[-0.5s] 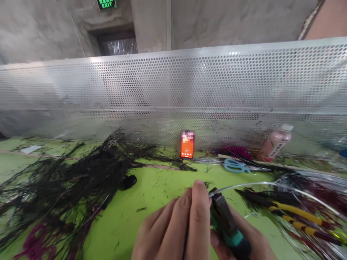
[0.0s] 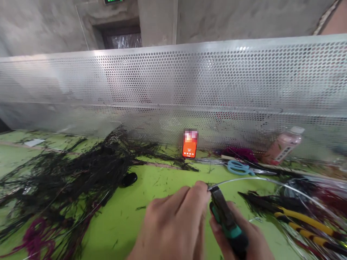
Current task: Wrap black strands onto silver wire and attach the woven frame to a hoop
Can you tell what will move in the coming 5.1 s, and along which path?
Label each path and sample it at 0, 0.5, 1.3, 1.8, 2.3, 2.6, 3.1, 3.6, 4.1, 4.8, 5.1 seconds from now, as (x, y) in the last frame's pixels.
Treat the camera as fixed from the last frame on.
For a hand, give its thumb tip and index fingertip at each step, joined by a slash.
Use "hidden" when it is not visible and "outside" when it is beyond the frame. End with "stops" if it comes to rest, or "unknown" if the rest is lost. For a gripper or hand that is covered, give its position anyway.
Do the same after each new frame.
green-handled pliers: hidden (217, 199) (226, 211) (225, 214) (222, 211) (222, 213) (222, 213) (223, 211) (224, 217) (226, 215) (229, 214)
curved silver wire: (268, 180) (271, 183) (278, 188) (280, 196) (280, 190) (282, 189) (280, 188) (287, 192) (279, 186) (284, 190) (294, 193)
left hand: (194, 197)/(207, 199) (207, 197)/(214, 232) (203, 203)/(214, 208) unknown

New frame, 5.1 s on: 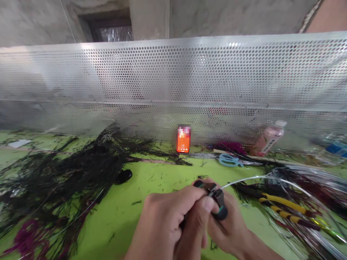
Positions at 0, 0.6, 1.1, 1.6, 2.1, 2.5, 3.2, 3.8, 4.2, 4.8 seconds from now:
curved silver wire: (268, 177) (272, 175) (269, 174) (266, 170) (261, 171) (259, 170) (270, 177) (277, 173) (268, 167) (197, 140)
left hand: (203, 198)/(209, 235) (200, 199)/(207, 235) (196, 198)/(203, 225) (196, 192)/(199, 219) (192, 195)/(200, 210) (192, 195)/(199, 206) (211, 198)/(207, 243) (206, 199)/(220, 233) (198, 189)/(211, 215) (190, 187)/(195, 206)
right hand: (199, 199)/(196, 196) (202, 203)/(196, 195) (203, 200)/(198, 200) (195, 197)/(190, 194) (201, 198)/(196, 195) (200, 202)/(196, 195) (210, 199)/(201, 185) (205, 202)/(200, 190) (200, 197)/(197, 195) unknown

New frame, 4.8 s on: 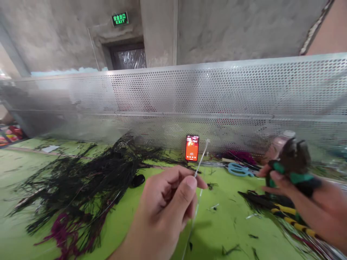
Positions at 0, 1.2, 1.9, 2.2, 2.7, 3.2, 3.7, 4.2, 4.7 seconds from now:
green-handled pliers: hidden (239, 216) (247, 209) (242, 214) (235, 214) (223, 206) (222, 213) (217, 202) (217, 205)
curved silver wire: (207, 144) (244, 151) (247, 146) (262, 160) (258, 160) (248, 157) (256, 158) (252, 156) (248, 156)

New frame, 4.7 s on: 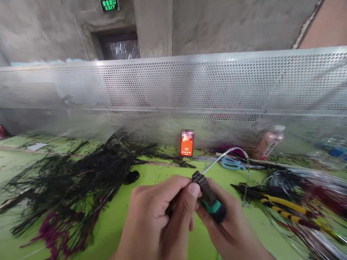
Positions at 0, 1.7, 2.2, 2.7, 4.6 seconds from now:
green-handled pliers: (210, 199) hidden (309, 160) hidden (274, 232)
curved silver wire: (241, 149) (241, 162) (222, 154) (207, 110) (172, 183)
left hand: (194, 185)/(195, 224) (184, 179)/(191, 179) (177, 170)/(184, 169) (162, 143)/(172, 139) unknown

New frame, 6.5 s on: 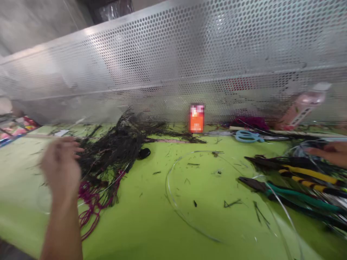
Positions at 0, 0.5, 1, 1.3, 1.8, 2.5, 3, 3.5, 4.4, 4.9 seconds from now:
green-handled pliers: (282, 195) (282, 195) (282, 195) (282, 195) (282, 195) (282, 195) (282, 195) (282, 195) (328, 201) (293, 228)
curved silver wire: (182, 157) (182, 157) (182, 157) (182, 157) (182, 157) (182, 157) (158, 199) (234, 166) (214, 133) (203, 131)
round wire frame woven with black strands: hidden hidden hidden (230, 122) (223, 168) (202, 192) (199, 191) stops

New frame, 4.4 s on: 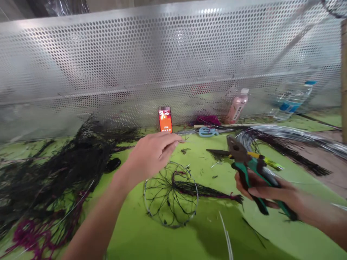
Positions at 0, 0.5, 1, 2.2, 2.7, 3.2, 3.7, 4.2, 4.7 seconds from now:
green-handled pliers: (254, 175) (233, 204) (233, 200) (238, 189) (227, 187) (216, 186) (202, 177) (196, 170) (196, 168)
curved silver wire: (183, 135) (174, 135) hidden (151, 136) (157, 159) (145, 177) (198, 176) (199, 171) (198, 170)
right hand: (247, 185)/(241, 188) (239, 235)/(219, 227) (221, 223)/(211, 222) (239, 191)/(224, 189) unknown

